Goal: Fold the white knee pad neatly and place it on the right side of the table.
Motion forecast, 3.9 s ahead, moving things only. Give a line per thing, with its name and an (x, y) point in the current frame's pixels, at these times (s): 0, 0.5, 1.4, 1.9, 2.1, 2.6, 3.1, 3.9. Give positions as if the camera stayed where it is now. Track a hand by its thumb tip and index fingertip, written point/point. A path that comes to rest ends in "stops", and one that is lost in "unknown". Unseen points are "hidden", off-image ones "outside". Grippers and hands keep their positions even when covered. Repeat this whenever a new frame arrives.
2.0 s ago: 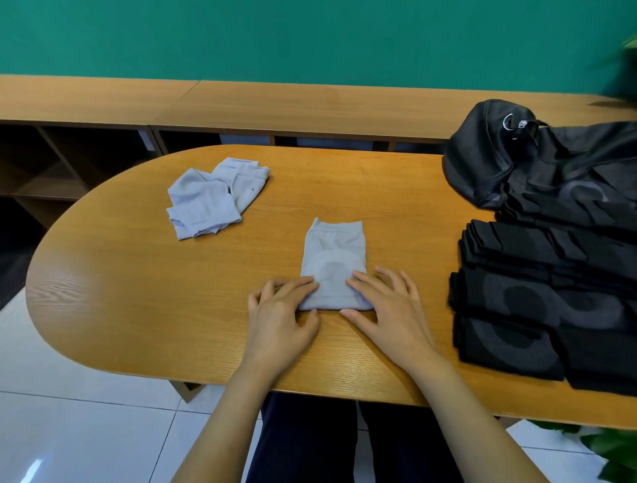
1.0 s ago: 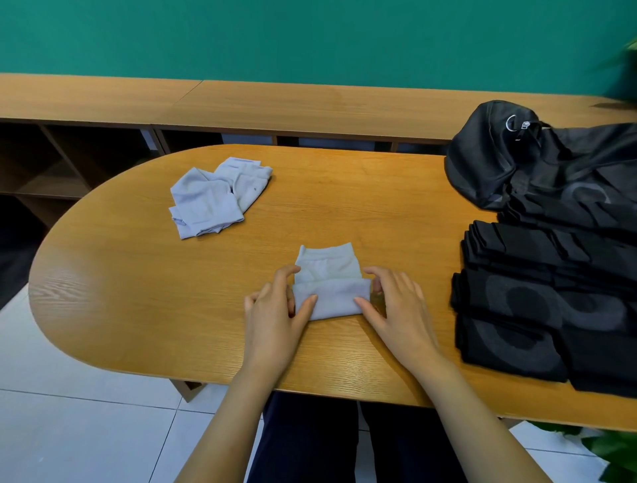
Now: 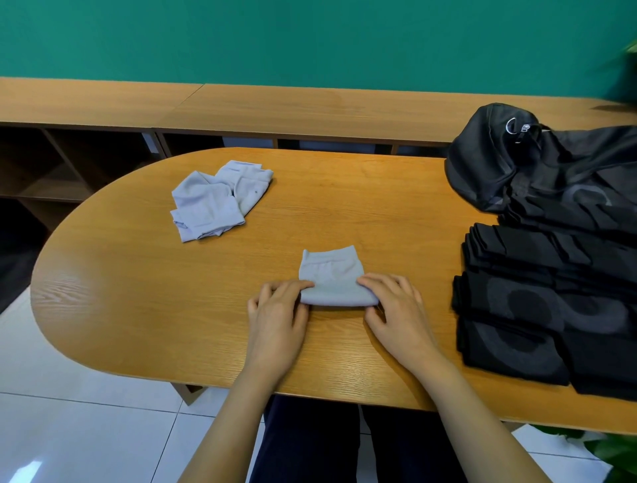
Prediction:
white knee pad: (334, 280) (335, 288) (340, 291) (420, 273) stops
white knee pad: (207, 204) (207, 204) (207, 204) (207, 204) (207, 204) (205, 199) (270, 258) (299, 281)
left hand: (301, 302)/(312, 282) (302, 288)/(293, 264) (296, 281)/(297, 276) (292, 282)/(295, 276) (284, 269)/(282, 258) (232, 234)/(220, 223) (297, 286)/(298, 309) (295, 293)/(297, 273)
right hand: (366, 306)/(356, 278) (366, 290)/(367, 264) (325, 320)/(324, 295) (384, 294)/(394, 273) (345, 293)/(348, 267) (322, 294)/(319, 280) (338, 279)/(337, 259) (317, 304)/(306, 279)

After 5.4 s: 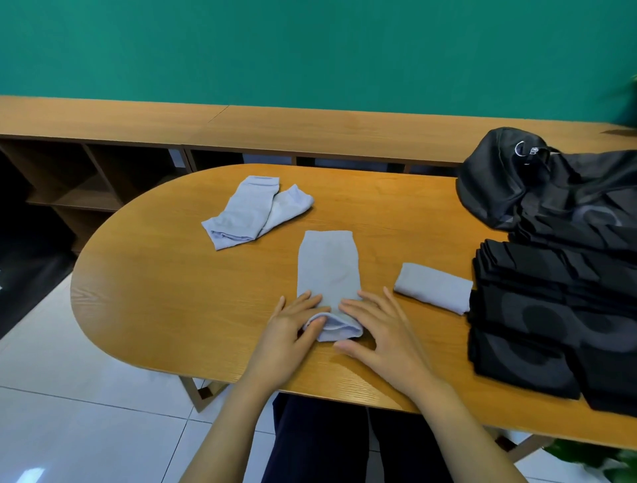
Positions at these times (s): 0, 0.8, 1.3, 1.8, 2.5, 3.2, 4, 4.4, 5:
white knee pad: (329, 285) (332, 280) (335, 291) (334, 292) (333, 287) (333, 301) (335, 300) (330, 308) (333, 317)
left hand: (327, 315)/(331, 301) (314, 322)/(315, 314) (313, 315)/(303, 302) (311, 321)/(323, 308) (312, 323)/(316, 297) (308, 310)/(298, 284) (308, 324)/(315, 299) (297, 304)/(282, 272) (318, 316)/(322, 304)
right hand: (335, 336)/(336, 301) (357, 315)/(358, 306) (355, 314)/(369, 301) (355, 316)/(346, 309) (355, 328)/(346, 300) (358, 310)/(362, 287) (345, 330)/(348, 302) (357, 312)/(361, 286) (351, 314)/(345, 305)

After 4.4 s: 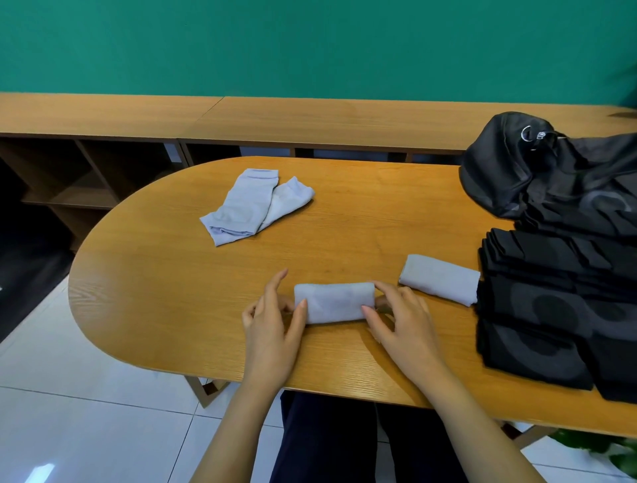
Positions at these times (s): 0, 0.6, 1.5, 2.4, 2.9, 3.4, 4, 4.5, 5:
white knee pad: (334, 303) (338, 312) (426, 309) (437, 293) stops
white knee pad: (245, 203) (245, 203) (245, 203) (245, 203) (272, 206) (297, 251) (316, 256) (314, 258) (317, 263)
white knee pad: (283, 202) (283, 202) (283, 202) (283, 202) (283, 202) (255, 211) (216, 226) stops
left hand: (300, 299)/(284, 267) (323, 311)/(327, 299) (310, 301)/(317, 277) (278, 258)/(276, 245) (297, 242)/(302, 232) (255, 245)/(243, 234) (327, 310)/(320, 275) (311, 295)/(314, 281) (310, 309)/(311, 284)
right hand: (362, 306)/(366, 279) (357, 308)/(350, 299) (404, 314)/(409, 324) (335, 275)/(340, 265) (346, 261)/(345, 253) (308, 285)/(309, 263) (326, 296)/(327, 274) (336, 305)/(331, 282) (348, 301)/(343, 293)

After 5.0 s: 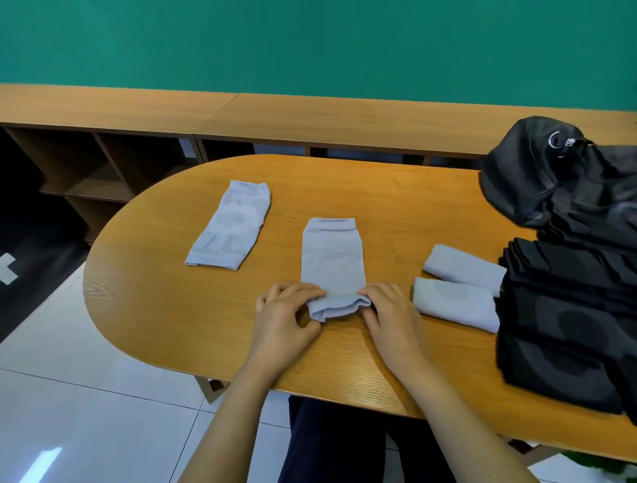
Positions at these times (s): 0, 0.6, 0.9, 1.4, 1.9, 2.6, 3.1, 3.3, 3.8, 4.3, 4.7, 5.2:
white knee pad: (333, 268) (331, 273) (331, 274) (330, 270) (331, 276) (335, 283) (334, 281) (331, 290) (334, 302) (354, 325) (439, 343) (445, 324)
left hand: (324, 314)/(324, 288) (308, 296)/(301, 311) (305, 302)/(314, 289) (316, 310)/(318, 282) (306, 288)/(304, 279) (324, 300)/(321, 284) (305, 295)/(306, 274) (300, 287)/(294, 265) (313, 294)/(319, 286) (332, 314)/(337, 304) (429, 346)/(421, 331) (432, 316)/(419, 309)
right hand: (362, 307)/(357, 298) (349, 302)/(361, 279) (358, 306)/(351, 286) (347, 310)/(346, 283) (357, 298)/(357, 281) (352, 301)/(348, 290) (357, 308)/(357, 275) (357, 296)/(362, 268) (358, 305)/(342, 292) (379, 298)/(364, 289) (487, 291)/(473, 281) (462, 315)/(459, 298)

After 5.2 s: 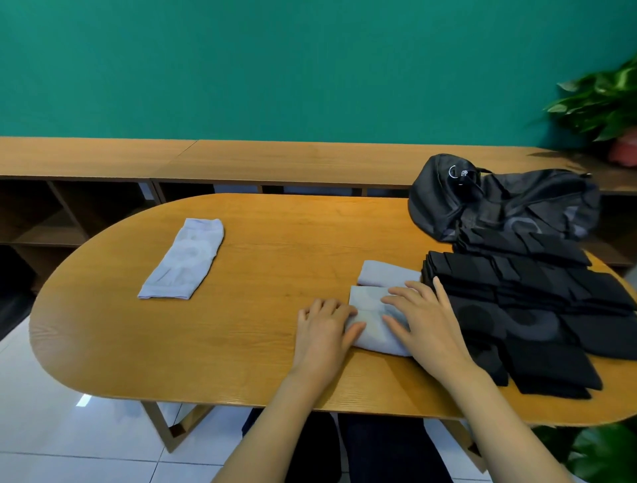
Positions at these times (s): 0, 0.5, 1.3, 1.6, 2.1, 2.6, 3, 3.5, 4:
white knee pad: (185, 259) (185, 257) (264, 286) (264, 288) (261, 288) (255, 302) (255, 299) (260, 297) (257, 309)
left hand: (359, 321)/(353, 317) (203, 295)/(184, 286) (263, 331)/(256, 308) (271, 339)/(261, 311) (235, 322)/(243, 316) (237, 325)/(225, 316) (249, 326)/(251, 314) (239, 328)/(247, 309) (233, 317)/(220, 303)
right hand: (385, 318)/(383, 304) (302, 307)/(297, 290) (283, 322)/(274, 318) (291, 314)/(284, 313) (288, 323)/(280, 313) (282, 324)/(283, 299) (269, 328)/(271, 309) (280, 332)/(277, 304) (277, 318)/(282, 297)

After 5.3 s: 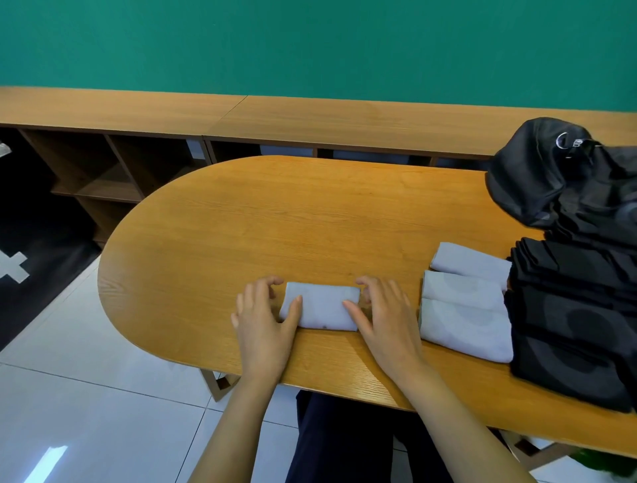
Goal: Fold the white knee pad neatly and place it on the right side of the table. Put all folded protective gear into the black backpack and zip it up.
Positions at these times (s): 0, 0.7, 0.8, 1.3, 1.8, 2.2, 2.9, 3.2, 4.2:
white knee pad: (320, 306) (318, 299) (316, 298) (427, 261) (438, 296) (430, 298) stops
black duffel-style backpack: (575, 180) (575, 180) (575, 180) (575, 180) (575, 180) (575, 180) (575, 214) (571, 219) (340, 183)
left hand: (297, 293)/(283, 282) (309, 320)/(308, 286) (302, 313)/(306, 285) (425, 282)/(447, 248) (492, 283)/(484, 257) (592, 199)/(586, 178) (575, 159)/(592, 126) (541, 140)/(553, 134) (271, 103)/(277, 83)
right hand: (348, 297)/(356, 279) (333, 319)/(327, 297) (335, 319)/(326, 293) (477, 287)/(469, 259) (547, 319)/(491, 263) outside/(610, 197) outside outside (439, 99)/(437, 97)

